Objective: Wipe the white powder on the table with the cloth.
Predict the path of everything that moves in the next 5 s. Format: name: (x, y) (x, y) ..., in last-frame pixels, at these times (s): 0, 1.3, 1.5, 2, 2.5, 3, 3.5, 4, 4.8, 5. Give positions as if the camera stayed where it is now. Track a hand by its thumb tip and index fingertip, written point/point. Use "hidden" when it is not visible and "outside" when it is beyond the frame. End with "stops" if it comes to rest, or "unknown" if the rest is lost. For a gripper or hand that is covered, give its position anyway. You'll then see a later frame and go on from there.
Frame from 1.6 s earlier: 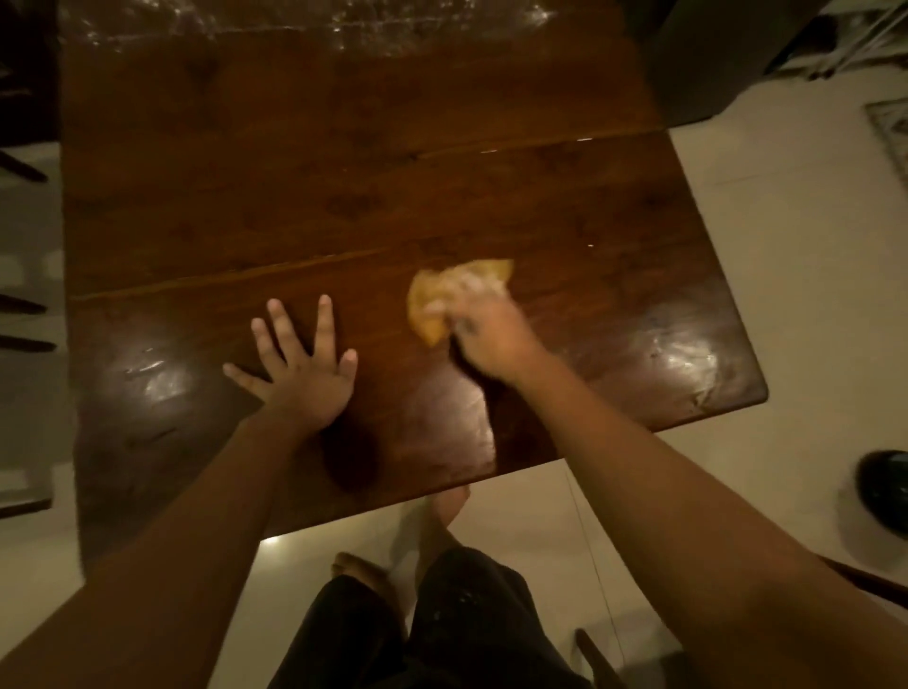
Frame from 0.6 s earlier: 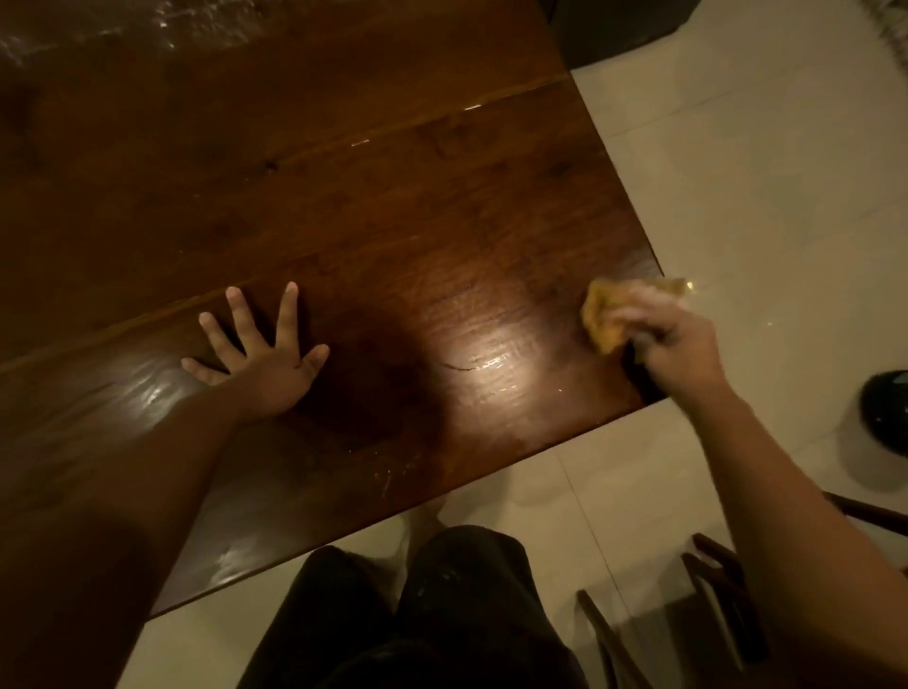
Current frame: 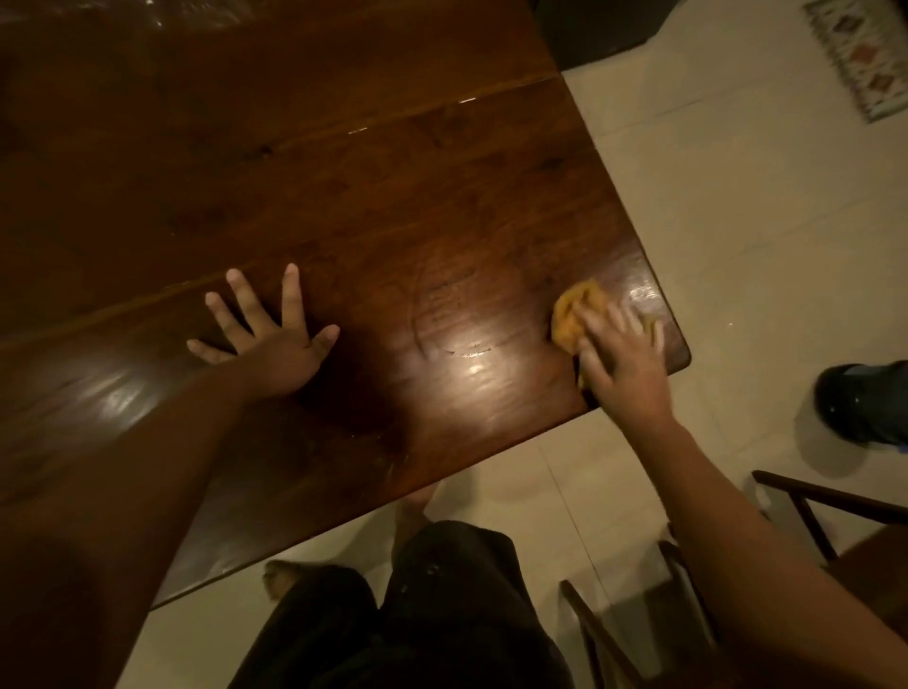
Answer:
yellow cloth: (589, 321) (112, 601) (95, 447) (116, 467) (147, 315) (35, 238) (15, 236) (80, 109) outside outside
left hand: (344, 321)/(297, 268) outside outside outside (17, 425)/outside outside outside outside outside outside/(0, 26)
right hand: (583, 341)/(575, 306) (146, 606)/(95, 634) (122, 472)/(72, 459) (151, 477)/(112, 491) (150, 340)/(121, 320) (15, 267)/(12, 224) outside/(1, 213) (43, 115)/(66, 82) (163, 17)/outside (152, 19)/outside

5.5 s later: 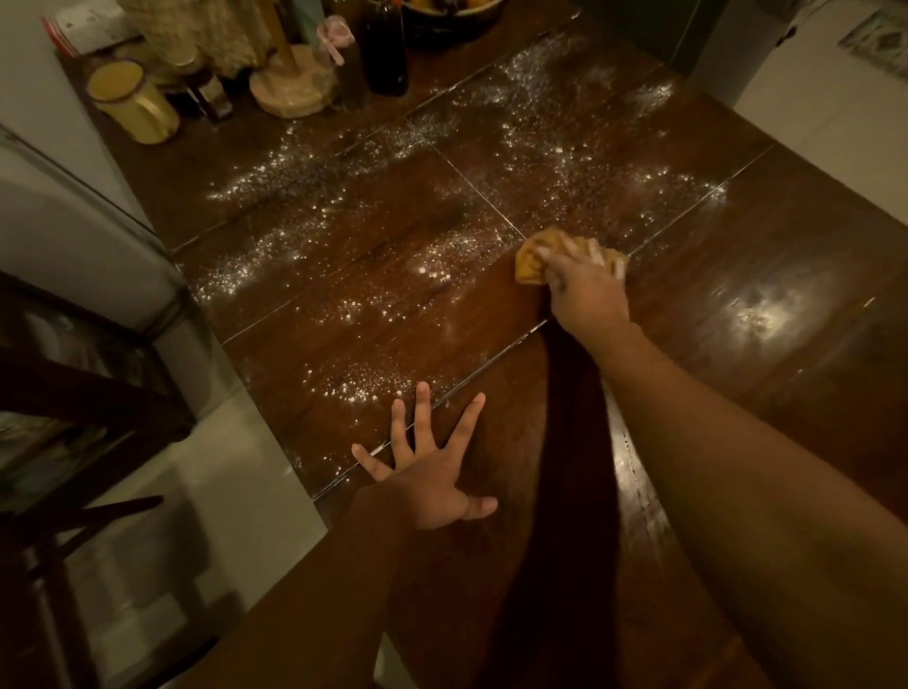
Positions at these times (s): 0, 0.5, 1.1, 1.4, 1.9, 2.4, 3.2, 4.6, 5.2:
yellow cloth: (559, 257) (592, 321) (540, 383) (537, 377) (539, 355) (474, 263) (426, 198) (422, 116) (415, 111)
left hand: (499, 511)/(483, 400) (496, 495)/(486, 397) (498, 495)/(479, 392) (505, 494)/(477, 390) (519, 368)/(539, 309) (501, 291)/(501, 267) (431, 210)/(452, 191) (436, 123)/(447, 110) (421, 120)/(427, 107)
right hand: (554, 279)/(536, 250) (580, 351)/(570, 315) (555, 425)/(545, 366) (560, 396)/(572, 376) (566, 402)/(579, 348) (559, 399)/(573, 349) (506, 349)/(549, 313) (488, 328)/(517, 291) (491, 330)/(517, 295)

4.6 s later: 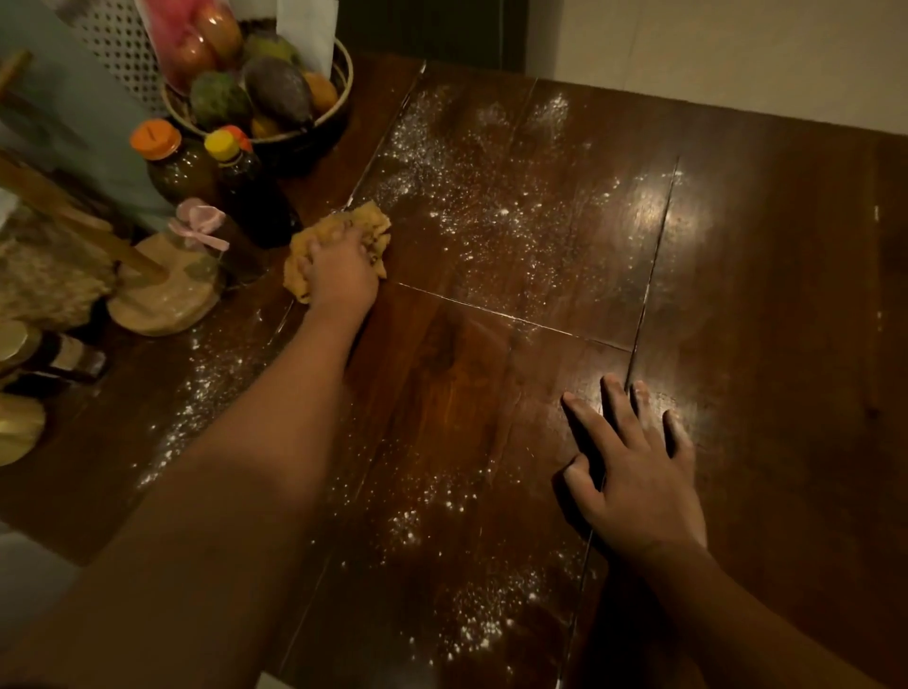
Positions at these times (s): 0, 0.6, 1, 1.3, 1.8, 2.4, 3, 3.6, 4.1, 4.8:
yellow cloth: (338, 247) (331, 249) (310, 279) (461, 314) (503, 338) (479, 362) (445, 423) (406, 465) (451, 459) (557, 567)
left hand: (359, 248)/(359, 227) (345, 256)/(340, 237) (330, 279)/(326, 264) (474, 341)/(495, 314) (499, 375)/(537, 342) (460, 395)/(513, 370) (443, 438)/(455, 400) (406, 496)/(421, 452) (462, 487)/(469, 441) (566, 626)/(609, 588)
right hand: (575, 454)/(573, 392) (579, 454)/(574, 394) (579, 453)/(573, 394) (579, 456)/(572, 395) (583, 453)/(573, 394) (582, 448)/(593, 385) stops

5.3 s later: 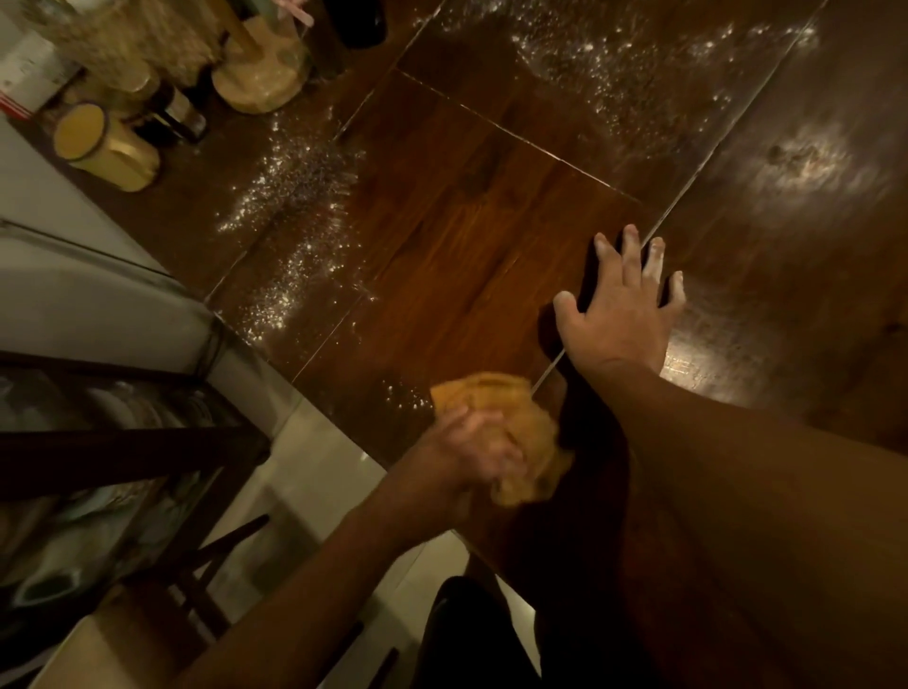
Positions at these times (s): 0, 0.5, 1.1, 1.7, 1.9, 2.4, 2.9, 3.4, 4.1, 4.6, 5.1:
yellow cloth: (499, 433) (469, 399) (475, 450) (379, 390) (359, 359) (337, 372) (372, 318) (413, 224) (352, 104) (279, 133) (247, 138)
left hand: (482, 471)/(524, 466) (481, 437)/(512, 414) (449, 493)/(504, 477) (380, 421)/(397, 378) (385, 383)/(387, 341) (344, 401)/(348, 365) (379, 339)/(385, 307) (423, 247)/(438, 218) (352, 121)/(362, 98) (285, 149)/(304, 115) (247, 151)/(249, 133)
right hand: (568, 291)/(606, 238) (567, 293)/(605, 239) (553, 300)/(594, 239) (554, 295)/(594, 241) (555, 296)/(593, 241) (555, 292)/(595, 240) (556, 294)/(593, 241) (555, 293)/(595, 240) (562, 288)/(591, 239) (554, 290)/(586, 241) (425, 282)/(444, 229)

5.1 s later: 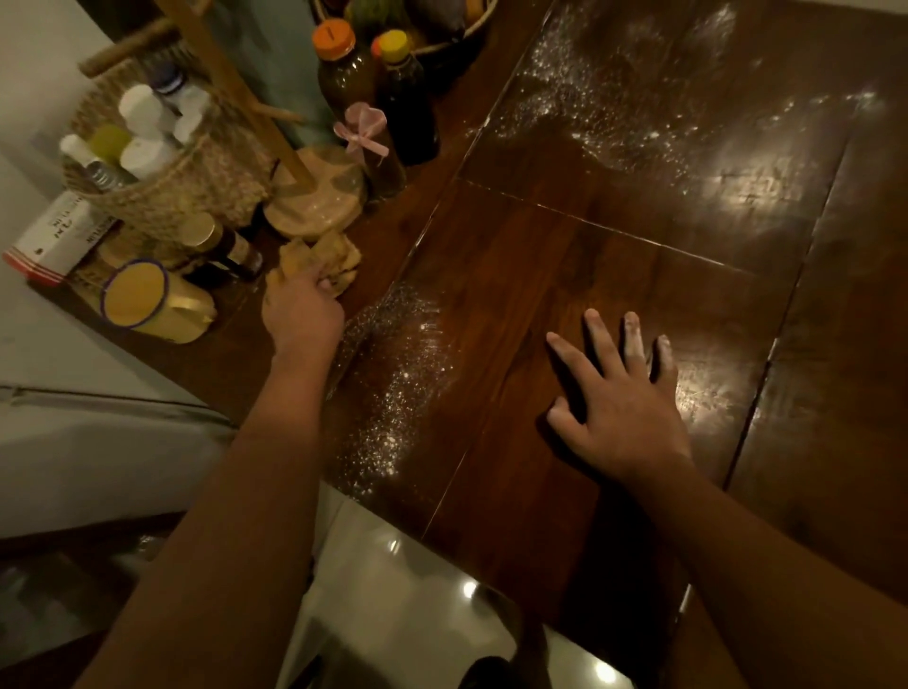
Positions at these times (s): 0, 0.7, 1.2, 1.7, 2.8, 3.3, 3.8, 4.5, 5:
yellow cloth: (315, 269) (392, 227) (335, 275) (303, 276) (289, 334) (303, 278) (332, 263) (364, 248) (280, 359)
left hand: (319, 282)/(314, 263) (394, 238)/(406, 210) (340, 289)/(341, 263) (308, 295)/(319, 266) (296, 344)/(299, 311) (312, 296)/(321, 254) (363, 270)/(358, 241) (378, 261)/(390, 239) (293, 377)/(290, 344)

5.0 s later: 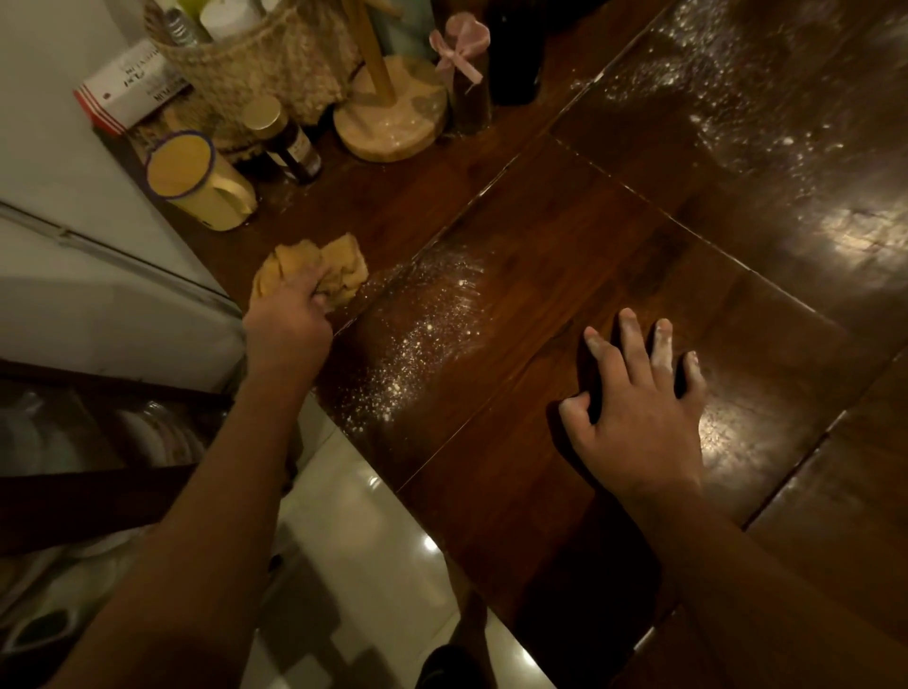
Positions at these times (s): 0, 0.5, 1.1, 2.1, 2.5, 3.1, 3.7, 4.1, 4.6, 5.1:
yellow cloth: (309, 273) (307, 304) (348, 271) (260, 260) (382, 273) (428, 229) (463, 270) (478, 231) (362, 329) (426, 299)
left hand: (317, 295)/(323, 261) (312, 322)/(317, 285) (366, 291)/(380, 255) (253, 283)/(265, 251) (358, 298)/(398, 262) (423, 258)/(453, 220) (461, 310)/(503, 267) (478, 268)/(525, 231) (372, 369)/(394, 336) (438, 331)/(466, 295)

